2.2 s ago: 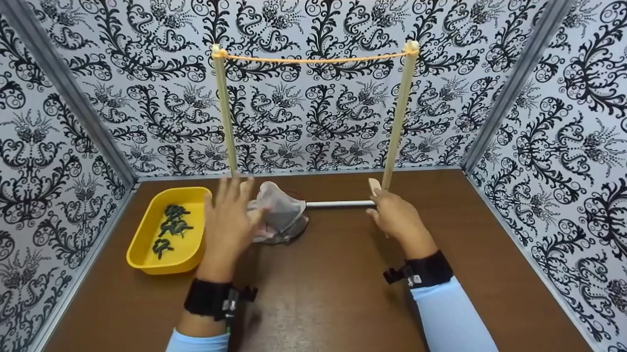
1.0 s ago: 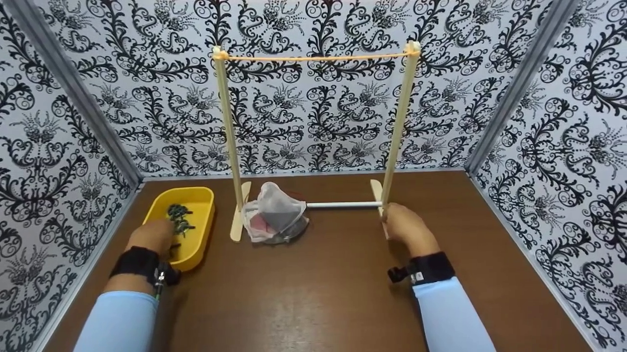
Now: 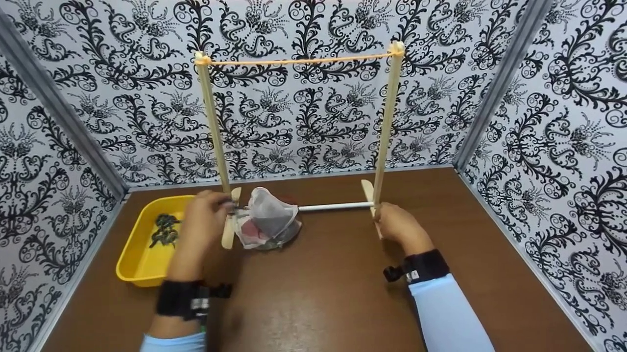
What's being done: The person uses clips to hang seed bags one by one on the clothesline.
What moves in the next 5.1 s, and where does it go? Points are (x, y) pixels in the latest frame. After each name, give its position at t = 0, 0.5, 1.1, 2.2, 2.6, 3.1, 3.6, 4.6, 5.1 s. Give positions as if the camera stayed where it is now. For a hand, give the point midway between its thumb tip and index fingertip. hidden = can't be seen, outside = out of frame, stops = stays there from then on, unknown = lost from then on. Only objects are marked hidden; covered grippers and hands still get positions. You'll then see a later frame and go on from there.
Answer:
dark green clip: (232, 207) (290, 212) (304, 217) (326, 199) (328, 198) (332, 195) (336, 189) (242, 54) (234, 64)
white mesh bag of gray seeds: (270, 212) (270, 212) (270, 212) (271, 213) (275, 210) (258, 172) (238, 116) (233, 98) (235, 99)
left hand: (230, 204) (291, 208) (304, 211) (254, 213) (260, 207) (250, 166) (232, 106) (224, 85) (224, 81)
right hand: (378, 228) (371, 227) (314, 217) (333, 199) (335, 198) (339, 194) (343, 186) (244, 48) (232, 57)

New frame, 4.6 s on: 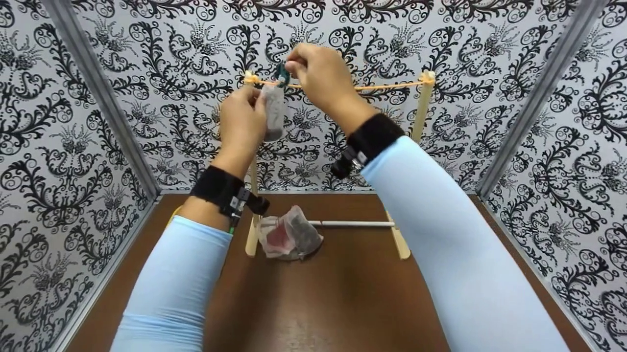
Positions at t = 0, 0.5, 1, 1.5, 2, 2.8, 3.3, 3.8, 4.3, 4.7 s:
dark green clip: (283, 74) (274, 83) (276, 90) (273, 98) stops
dark green clip: (205, 239) (205, 239) (205, 239) (205, 239) (205, 239) (205, 239) (205, 239) (214, 243) (223, 213) (263, 205)
white mesh bag of gray seeds: (273, 113) (273, 114) (273, 120) (277, 129) stops
left hand: (267, 101) (267, 98) (268, 105) (264, 122) (238, 164) (196, 240) (199, 245) (206, 248) (217, 209) (255, 198)
right hand: (290, 70) (278, 77) (285, 90) (362, 163) (407, 223) (409, 251) stops

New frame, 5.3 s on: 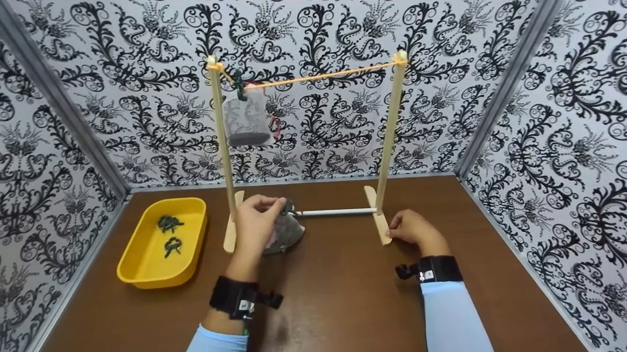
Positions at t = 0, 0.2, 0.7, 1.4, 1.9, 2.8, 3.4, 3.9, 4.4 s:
dark green clip: (289, 207) (293, 208) (304, 207) (312, 209) (325, 199) (331, 199) (332, 198) (336, 197) (336, 195)
white mesh bag of dark seeds: (287, 231) (287, 231) (287, 231) (283, 228) (281, 226) (290, 228) (292, 227) (291, 200) (279, 132)
left hand: (283, 203) (288, 205) (299, 206) (304, 208) (264, 216) (283, 221) (286, 219) (287, 186) (281, 119)
right hand: (392, 235) (382, 224) (316, 208) (320, 209) (333, 204) (339, 201) (342, 198) (345, 196) (346, 194)

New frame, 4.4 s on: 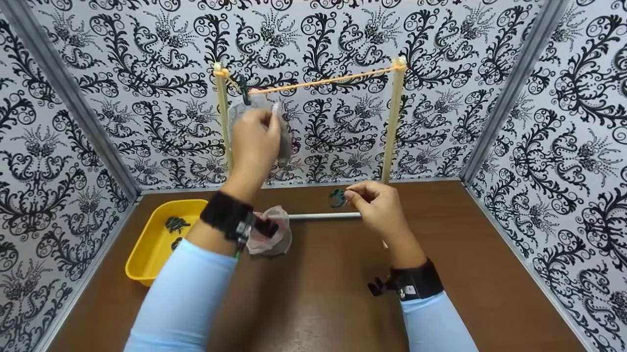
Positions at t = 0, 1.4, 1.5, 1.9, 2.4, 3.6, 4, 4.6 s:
dark green clip: (338, 198) (286, 81) (283, 80) (283, 88) (285, 96) (281, 113) stops
white mesh bag of dark seeds: (281, 135) (282, 122) (281, 122) (285, 126) (287, 134) (282, 142) stops
left hand: (283, 122) (277, 100) (277, 100) (278, 101) (278, 112) (190, 189) unknown
right hand: (346, 196) (287, 72) (285, 75) (284, 81) (294, 90) (391, 236) stops

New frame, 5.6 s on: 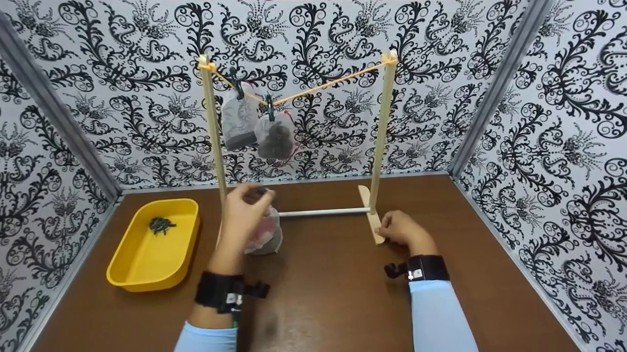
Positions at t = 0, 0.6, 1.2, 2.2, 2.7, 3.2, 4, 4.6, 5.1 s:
dark green clip: (261, 195) (289, 205) (317, 214) (335, 193) (350, 185) (351, 185) (354, 183) (357, 183) (355, 173)
white mesh bag of red seeds: (265, 232) (265, 232) (265, 232) (264, 227) (261, 230) (260, 235) (259, 237) (287, 183) (299, 131)
left hand: (268, 194) (294, 201) (312, 209) (259, 212) (246, 232) (252, 230) (262, 217) (285, 171) (301, 125)
right hand: (382, 235) (377, 222) (319, 219) (344, 194) (359, 188) (360, 188) (363, 187) (367, 186) (365, 174)

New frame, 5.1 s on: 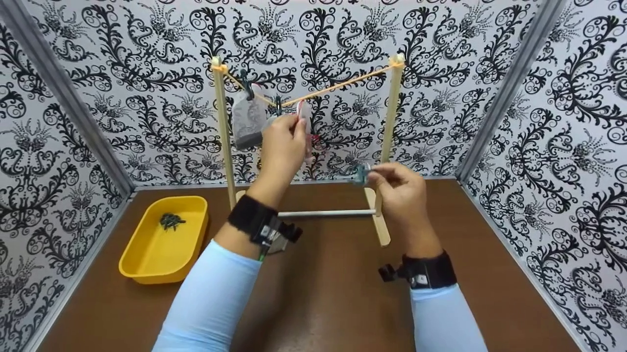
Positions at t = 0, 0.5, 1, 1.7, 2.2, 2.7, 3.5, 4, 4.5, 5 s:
dark green clip: (361, 175) (334, 87) (316, 95) (313, 103) stops
dark green clip: (168, 221) (168, 221) (168, 221) (168, 221) (168, 221) (168, 221) hidden hidden (210, 192) (261, 195)
left hand: (308, 126) (310, 120) (310, 120) (308, 130) (296, 190) (212, 217) (180, 237) (179, 234) (210, 190) (268, 191)
right hand: (370, 175) (345, 83) (320, 88) (321, 101) (364, 176) (384, 221) (385, 233) stops

